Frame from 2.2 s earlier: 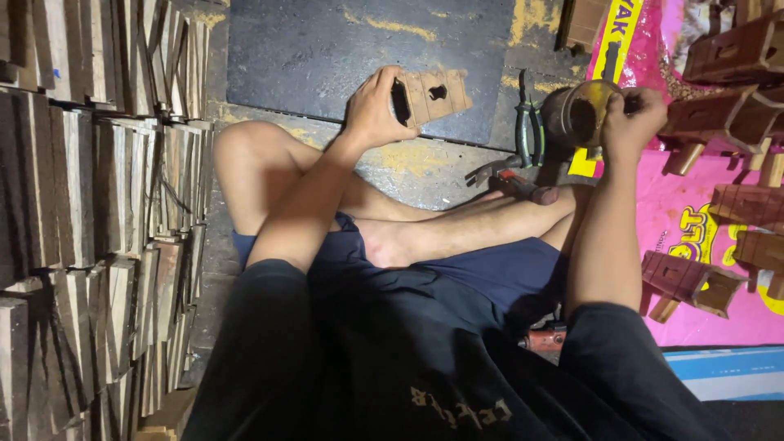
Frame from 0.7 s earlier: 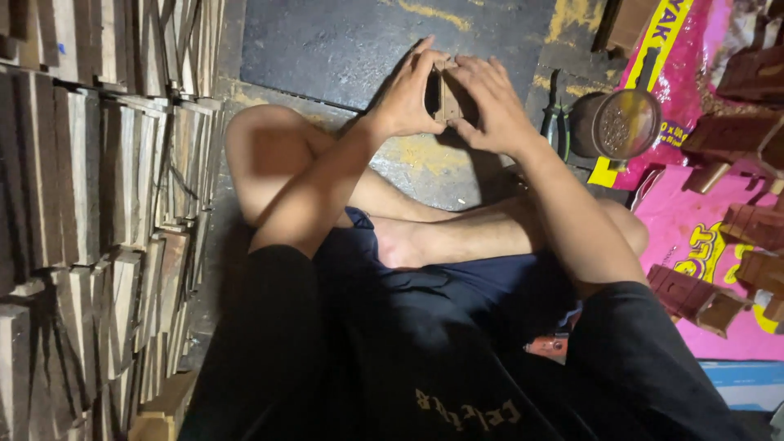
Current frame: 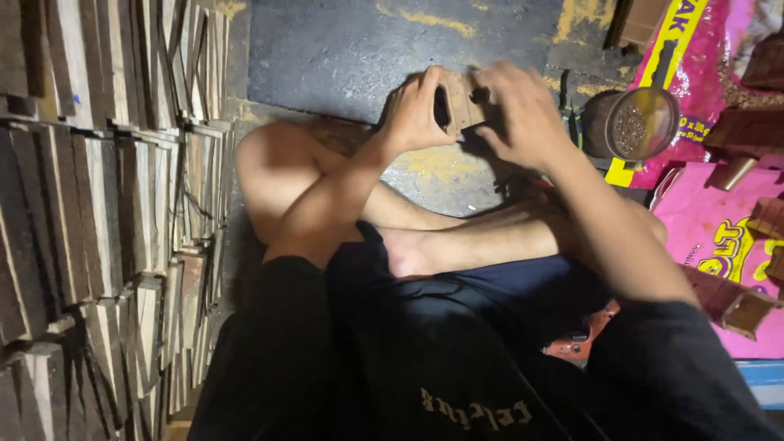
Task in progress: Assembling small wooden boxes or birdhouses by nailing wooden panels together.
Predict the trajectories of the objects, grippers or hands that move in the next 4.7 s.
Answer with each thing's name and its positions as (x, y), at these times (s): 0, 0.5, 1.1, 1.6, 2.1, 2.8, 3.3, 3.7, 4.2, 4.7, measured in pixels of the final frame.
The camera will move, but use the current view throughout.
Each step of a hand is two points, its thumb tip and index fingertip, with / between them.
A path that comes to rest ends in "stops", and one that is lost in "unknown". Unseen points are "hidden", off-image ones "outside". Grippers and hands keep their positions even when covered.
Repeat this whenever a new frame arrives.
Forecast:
claw hammer with red and black handle: (529, 186) (523, 154) (535, 131) (529, 133) (500, 147) (526, 144) (557, 103) (513, 126) stops
right hand: (486, 137)/(493, 82) (528, 185)/(539, 138) (528, 161)/(533, 137) (524, 164)/(527, 151) (513, 166)/(518, 148) (547, 146)/(540, 133) (567, 112)/(559, 102) (533, 135)/(526, 119) (534, 140)/(523, 125) (532, 140)/(521, 124)

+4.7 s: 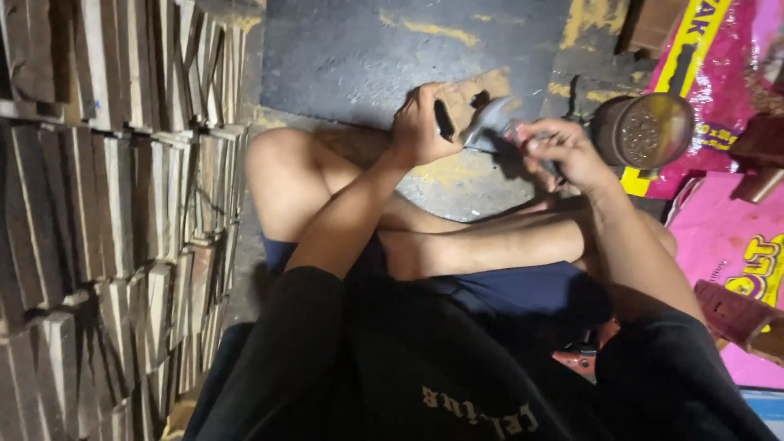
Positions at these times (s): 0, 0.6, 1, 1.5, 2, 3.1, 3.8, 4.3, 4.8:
small wooden box with cut-out hole: (472, 103) (470, 108) (482, 115) (478, 126) (479, 123) (482, 100) (483, 98) (476, 96) (477, 98)
claw hammer with red and black handle: (517, 135) (527, 126) (544, 98) (501, 121) (495, 114) (582, 148) (561, 169) (499, 162) (519, 181)
left hand: (464, 130)/(443, 85) (458, 132)/(442, 88) (455, 144)/(453, 90) (461, 145)/(456, 92) (460, 135)/(452, 90) (469, 126)/(448, 83) stops
right hand: (536, 144)/(525, 128) (550, 128)/(546, 117) (552, 120)/(538, 103) (530, 142)/(521, 125) (532, 142)/(514, 131) (559, 179)/(583, 156) (539, 201)/(558, 190) (481, 181)/(501, 167) (503, 193)/(524, 182)

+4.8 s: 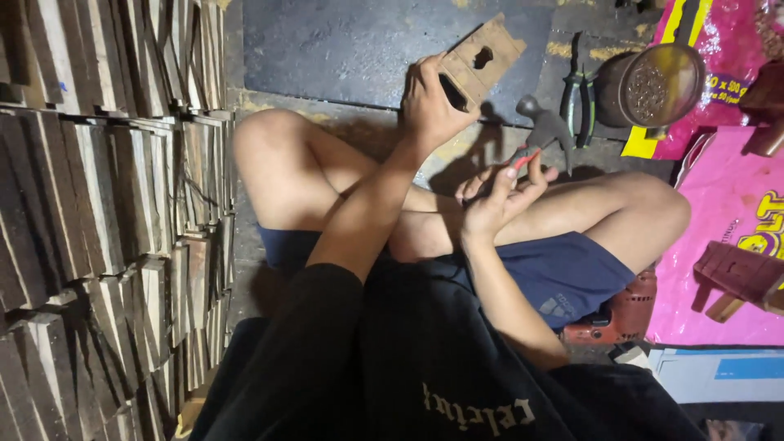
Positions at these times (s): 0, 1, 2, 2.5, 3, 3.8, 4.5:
small wooden box with cut-out hole: (480, 62) (456, 89) (458, 95) (461, 53) (454, 57) (451, 53) (457, 42)
claw hammer with red and black handle: (529, 153) (529, 128) (506, 113) (529, 119) (539, 132) (596, 87) (528, 105)
left hand: (472, 94)/(442, 53) (460, 107)/(419, 73) (454, 104)/(422, 75) (454, 90)/(424, 42) (459, 80)/(422, 44) (460, 74)/(420, 47) (458, 73)/(416, 47)
right hand: (512, 167)/(534, 154) (505, 159)/(522, 146) (502, 142)/(513, 127) (513, 161)/(543, 124) (506, 165)/(540, 147) (570, 129)/(606, 86) (524, 125)/(533, 99)

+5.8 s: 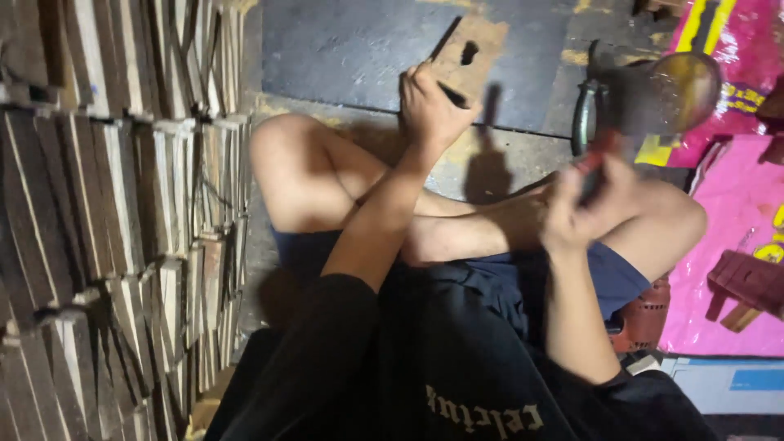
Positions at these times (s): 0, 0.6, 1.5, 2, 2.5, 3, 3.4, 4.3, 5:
small wooden box with cut-out hole: (468, 59) (476, 78) (476, 87) (476, 85) (476, 85) (479, 87) (478, 91) (482, 83) (475, 83)
claw hammer with red and black handle: (606, 141) (477, 172) stops
pliers with green and black handles: (590, 98) (600, 86) (511, 78) (511, 79) (510, 73) (510, 70) (500, 73) (533, 74) (509, 99)
left hand: (471, 90)/(431, 66) (453, 96)/(439, 51) (468, 103)/(455, 61) (471, 99)/(455, 59) (470, 99)/(456, 60) (468, 102)/(454, 60) (471, 103)/(454, 61) (473, 105)/(452, 68) (470, 110)/(452, 71)
right hand: (572, 173)/(606, 148) (580, 128)/(616, 100) (540, 94)/(548, 85) (544, 94)/(535, 74) (546, 86)/(536, 69) (539, 85)/(529, 66) (513, 61)/(510, 47) (546, 126)/(537, 100) (535, 123)/(535, 110)

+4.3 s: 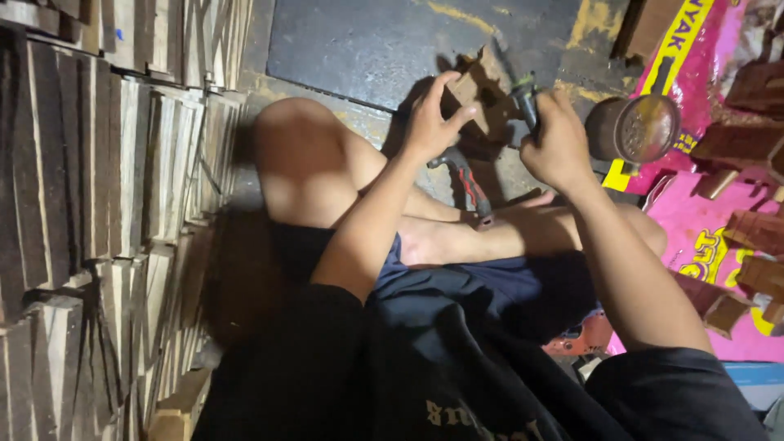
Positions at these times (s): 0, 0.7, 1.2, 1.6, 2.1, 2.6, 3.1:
small wooden box with cut-out hole: (481, 93) (475, 93) (481, 87) (467, 79) (471, 68) (478, 58) (475, 60)
pliers with green and black handles: (523, 93) (496, 114) (468, 118) (454, 119) (545, 115) (546, 123) (546, 123)
left hand: (470, 113)/(455, 75) (466, 118)/(456, 78) (459, 117)/(453, 79) (445, 98)/(432, 85) (455, 101)/(434, 80) (457, 97)/(442, 83) (458, 97)/(442, 82)
right hand: (539, 140)/(535, 115) (530, 136)/(530, 124) (514, 139)/(511, 137) (491, 166)/(484, 146) (558, 144)/(569, 127) (622, 119)/(632, 116) (622, 108)/(630, 110)

